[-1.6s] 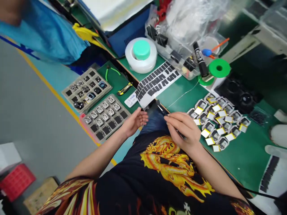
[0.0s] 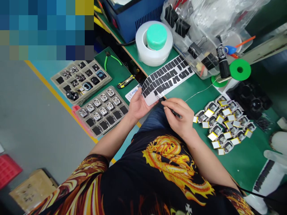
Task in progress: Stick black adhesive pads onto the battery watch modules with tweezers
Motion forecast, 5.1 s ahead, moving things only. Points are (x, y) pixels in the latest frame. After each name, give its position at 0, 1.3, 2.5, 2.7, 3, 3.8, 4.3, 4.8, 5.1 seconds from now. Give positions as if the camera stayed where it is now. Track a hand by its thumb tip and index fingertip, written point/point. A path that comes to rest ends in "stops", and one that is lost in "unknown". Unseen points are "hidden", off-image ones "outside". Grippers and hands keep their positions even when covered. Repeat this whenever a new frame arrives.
black tweezers: (170, 108) (167, 108) (171, 110) (172, 112) (174, 120) (220, 137) (265, 150) (286, 160) outside
white sheet of black adhesive pads: (167, 78) (166, 79) (171, 84) (171, 85) (169, 85) (169, 90) (177, 91) (181, 87) (181, 87)
left hand: (141, 86)/(152, 86) (156, 93)/(153, 92) (161, 97)/(157, 92) (160, 97)/(156, 93) (158, 97)/(153, 95) (166, 110)/(165, 113) (181, 112)/(182, 125) (188, 132)/(181, 135) (213, 159)/(215, 161)
right hand: (167, 107)/(160, 104) (165, 108)/(158, 104) (169, 113)/(164, 107) (169, 113)/(166, 107) (171, 119)/(167, 113) (209, 130)/(211, 124) (248, 137)/(257, 132) (271, 145)/(279, 141) (284, 152)/outside

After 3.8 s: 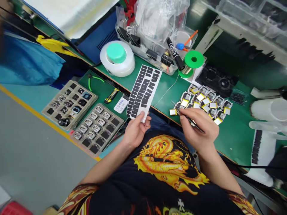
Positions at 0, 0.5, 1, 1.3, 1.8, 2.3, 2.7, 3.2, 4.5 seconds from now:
black tweezers: (190, 121) (233, 121) (257, 124) (268, 125) (251, 123) (249, 122) (250, 121) (246, 121) (252, 120)
white sheet of black adhesive pads: (144, 93) (150, 91) (154, 85) stops
left hand: (145, 111)/(147, 114) (158, 108)/(165, 120) (170, 125)/(167, 130) (193, 143)/(195, 144) (226, 124)/(226, 118) (224, 122)/(222, 116) (223, 122)/(217, 118) (222, 121)/(214, 117) (220, 121)/(213, 116)
right hand: (182, 117)/(179, 112) (219, 113)/(223, 107) (242, 115)/(247, 109) (256, 118)/(260, 115) (243, 118)/(242, 114) (244, 117)/(239, 113) (244, 116)/(240, 112) (240, 116)/(236, 112) (249, 115)/(243, 111)

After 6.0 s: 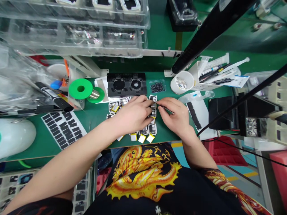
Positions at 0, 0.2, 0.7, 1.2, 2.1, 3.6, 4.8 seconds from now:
black tweezers: (164, 107) (164, 107) (164, 107) (165, 110) (175, 113) (93, 147) (88, 141)
small black adhesive pad: hidden hidden hidden hidden (164, 102) (73, 158) (74, 154)
left hand: (153, 118)/(149, 115) (153, 119)/(148, 115) (153, 119)/(148, 116) (153, 118)/(148, 116) (153, 118)/(150, 115) (92, 158)/(99, 157) (91, 164)/(84, 169)
right hand: (161, 105)/(156, 104) (161, 105)/(155, 104) (161, 104)/(154, 104) (162, 105)/(155, 104) (176, 116)/(170, 113) (88, 148)/(85, 149) (80, 146)/(83, 143)

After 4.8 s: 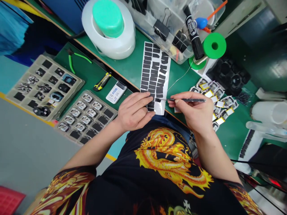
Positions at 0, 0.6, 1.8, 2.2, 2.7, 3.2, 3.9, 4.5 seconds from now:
black tweezers: (184, 100) (185, 100) (187, 101) (189, 103) (187, 100) (186, 99) (185, 100) (202, 97)
left hand: (155, 116)/(146, 115) (156, 120)/(149, 118) (159, 115)/(150, 112) (156, 110)/(154, 110) (153, 108)/(146, 110) (152, 109)/(149, 110) (155, 114)/(150, 114) (155, 114)/(148, 114)
right hand: (173, 97)/(173, 97) (174, 98)/(174, 98) (175, 100)/(176, 99) (175, 101)/(176, 101) (176, 99)/(176, 98) (176, 98)/(176, 97) (175, 98)/(173, 97) (189, 94)/(187, 93)

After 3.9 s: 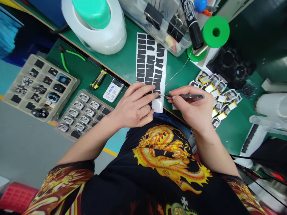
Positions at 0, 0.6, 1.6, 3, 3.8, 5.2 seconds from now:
black tweezers: (183, 96) (201, 92) (224, 108) (220, 105) (223, 106) (215, 102)
left hand: (153, 112)/(147, 112) (153, 111)/(146, 112) (176, 116)/(169, 117) (190, 109)/(182, 109) (192, 109)/(185, 105) (191, 109)/(184, 105)
right hand: (172, 94)/(171, 94) (187, 89)/(185, 88) (214, 102)/(211, 98) (209, 99)/(207, 94) (212, 100)/(208, 96) (209, 97)/(204, 93)

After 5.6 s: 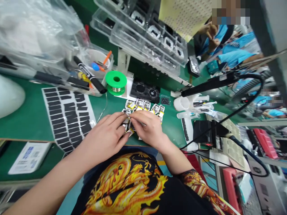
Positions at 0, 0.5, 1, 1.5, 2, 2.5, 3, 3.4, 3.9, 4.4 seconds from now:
black tweezers: (138, 122) (152, 121) (165, 119) (163, 119) (135, 128) (134, 125) (133, 130) (121, 135) (113, 137) (113, 136)
small black adhesive pad: hidden hidden (151, 112) (146, 114) (104, 132) (110, 129) (111, 136) (90, 143) (84, 146) (85, 144)
left hand: (129, 132)/(129, 128) (130, 132)/(128, 129) (132, 133)/(127, 130) (123, 137)/(119, 140) (77, 158)/(67, 170) (80, 154)/(80, 161) (77, 154)/(77, 155) (83, 162)/(80, 153) (88, 160)/(84, 154) (91, 159)/(86, 155)
right hand: (133, 118)/(128, 117) (142, 117)/(136, 115) (158, 116)/(155, 115) (157, 117)/(156, 118) (129, 127)/(127, 128) (127, 126)/(126, 126) (128, 132)/(125, 131) (115, 136)/(112, 137) (107, 139)/(103, 141) (107, 137)/(103, 138)

